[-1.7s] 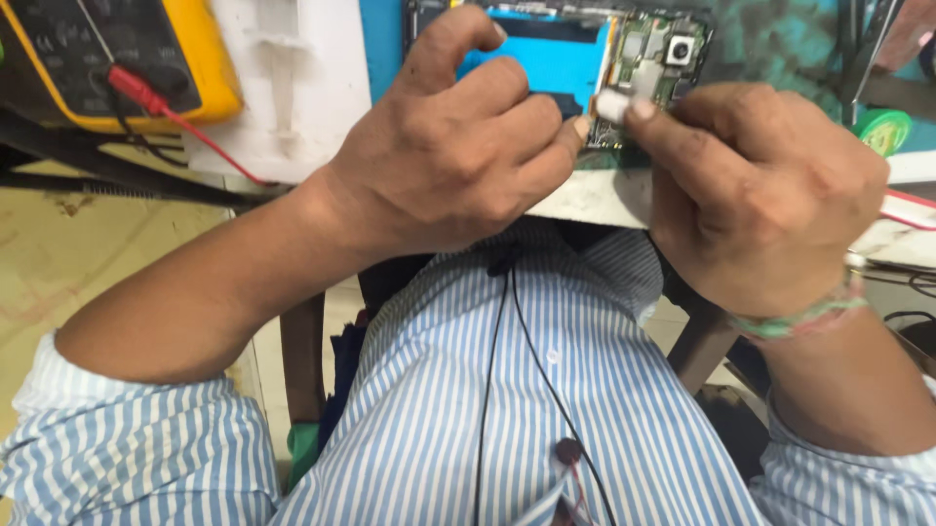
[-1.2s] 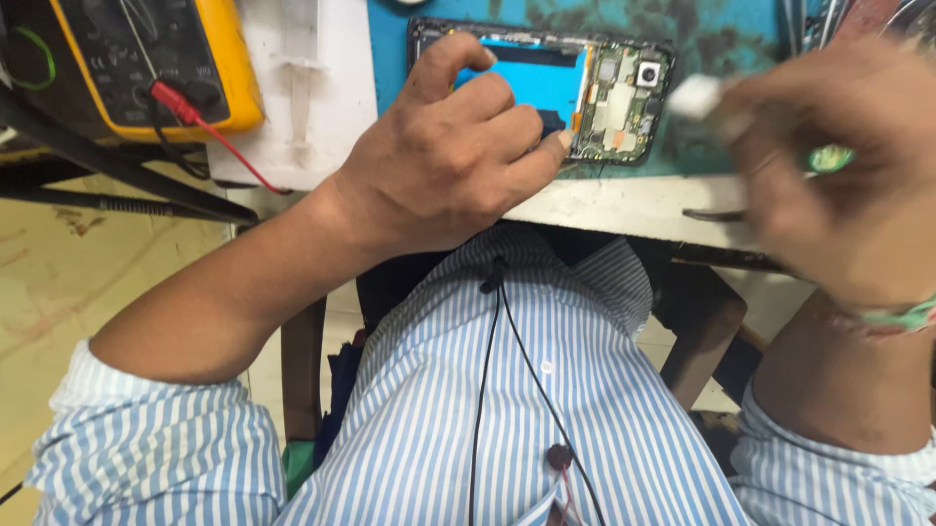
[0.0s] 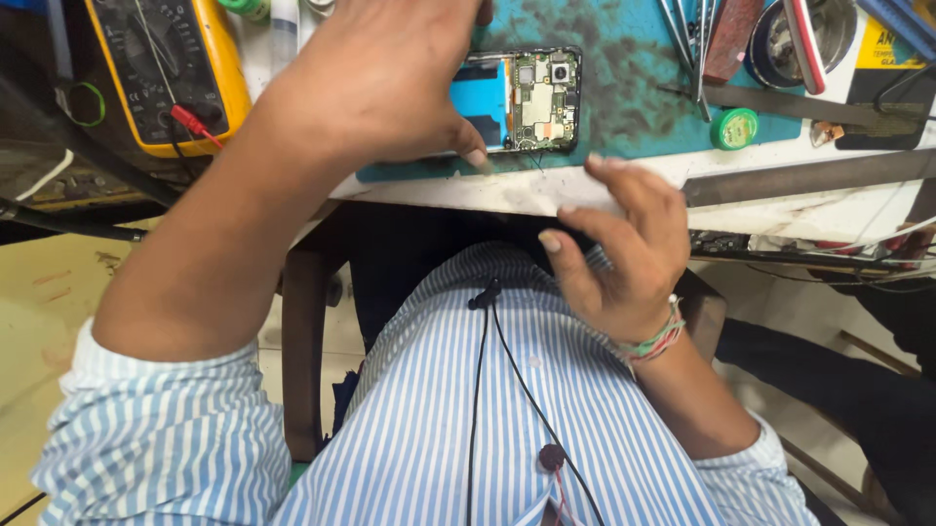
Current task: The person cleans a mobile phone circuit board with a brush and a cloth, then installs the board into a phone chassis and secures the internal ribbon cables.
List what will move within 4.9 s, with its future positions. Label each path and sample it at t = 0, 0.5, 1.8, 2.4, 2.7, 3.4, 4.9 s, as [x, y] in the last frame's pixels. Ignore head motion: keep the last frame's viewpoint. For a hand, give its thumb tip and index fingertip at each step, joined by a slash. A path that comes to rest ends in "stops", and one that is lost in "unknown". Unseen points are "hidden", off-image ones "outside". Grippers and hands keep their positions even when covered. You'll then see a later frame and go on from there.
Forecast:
opened smartphone with blue battery: [533, 187] [576, 235] [561, 278] [566, 267] [569, 266] stops
right hand: [547, 230]/[574, 210] [611, 256]/[619, 205] [608, 290]/[609, 243] [602, 264]/[617, 216] [606, 254]/[612, 221] [596, 242]/[601, 220] [613, 235]/[608, 224]

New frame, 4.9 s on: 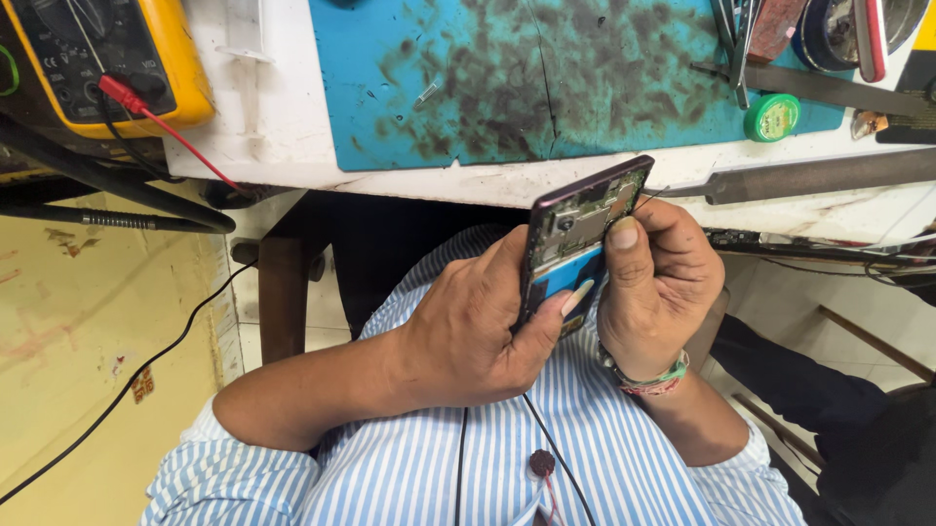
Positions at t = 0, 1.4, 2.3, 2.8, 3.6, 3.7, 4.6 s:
opened smartphone with blue battery: [576, 256] [567, 251] [566, 253] [536, 235] [560, 313] [559, 315] [563, 306]
left hand: [566, 305]/[553, 219] [556, 307]/[538, 224] [561, 300]/[554, 228] [560, 313]/[551, 223] [489, 277]/[495, 273] [489, 276]/[492, 272] [488, 262]/[495, 257]
right hand: [626, 228]/[620, 214] [607, 222]/[604, 224] [619, 216]/[614, 216] [614, 211]/[596, 205] [561, 401]/[563, 264] [554, 391]/[546, 258] [568, 364]/[538, 256]

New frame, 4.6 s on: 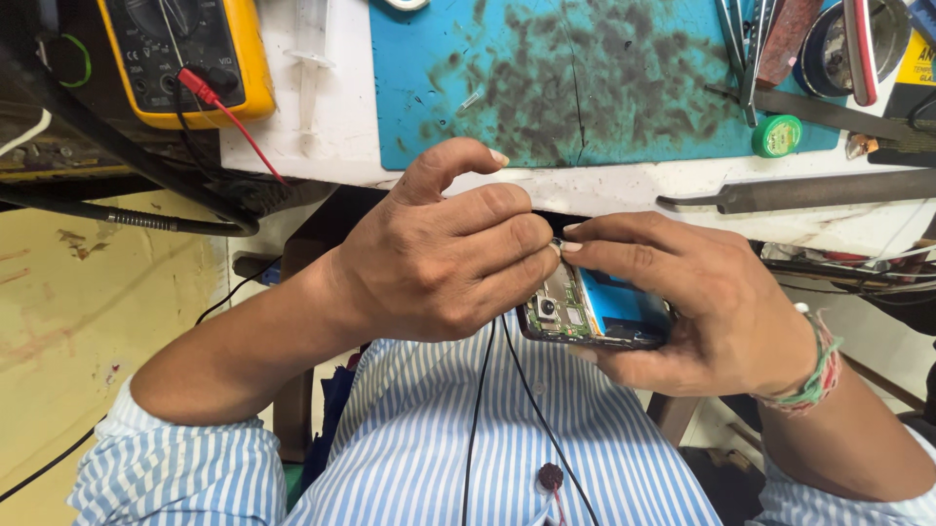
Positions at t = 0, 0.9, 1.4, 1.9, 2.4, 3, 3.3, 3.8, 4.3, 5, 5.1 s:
opened smartphone with blue battery: [603, 298] [609, 281] [609, 282] [608, 285] [607, 293] [602, 292] [603, 296] [607, 309] [608, 320] [602, 338] [601, 292]
left hand: [537, 252]/[542, 249] [522, 245]/[532, 241] [553, 274]/[557, 240] [534, 251]/[555, 243] [552, 257]/[547, 258] [547, 276]/[554, 250] [543, 278]/[545, 255] [555, 311]/[556, 271] [554, 323]/[557, 289] [554, 337]/[559, 315] [550, 324]/[561, 308]
right hand: [599, 358]/[577, 252] [642, 329]/[615, 218] [647, 326]/[621, 229] [649, 334]/[623, 235] [643, 333]/[619, 234] [642, 336]/[616, 238] [640, 341]/[616, 247] [640, 358]/[619, 261] [629, 366]/[614, 265] [623, 326]/[611, 251] [628, 290]/[620, 239]

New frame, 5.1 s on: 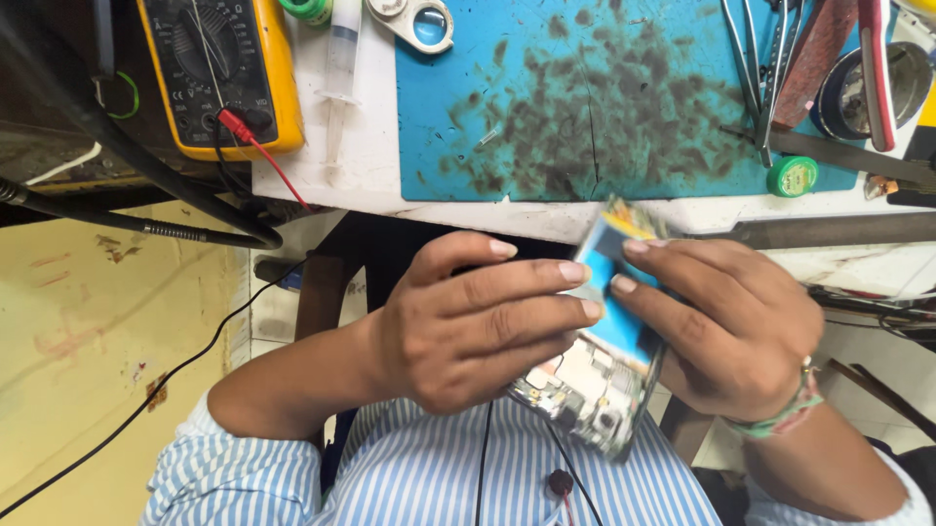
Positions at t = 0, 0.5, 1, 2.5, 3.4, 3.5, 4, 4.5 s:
opened smartphone with blue battery: [603, 324] [610, 301] [600, 272] [611, 253] [606, 237] [604, 238] [598, 237] [598, 243]
left hand: [554, 353]/[564, 338] [552, 284]/[575, 263] [544, 273]/[567, 258] [549, 265]/[574, 238] [539, 277]/[573, 253] [537, 280]/[573, 253] [540, 292]/[567, 260] [535, 274]/[559, 256]
right hand: [629, 322]/[621, 275] [603, 293]/[619, 249] [581, 352]/[591, 291] [594, 292]/[610, 246] [608, 283]/[601, 234] [607, 282]/[600, 233] [610, 282]/[591, 234] [612, 265]/[620, 225]

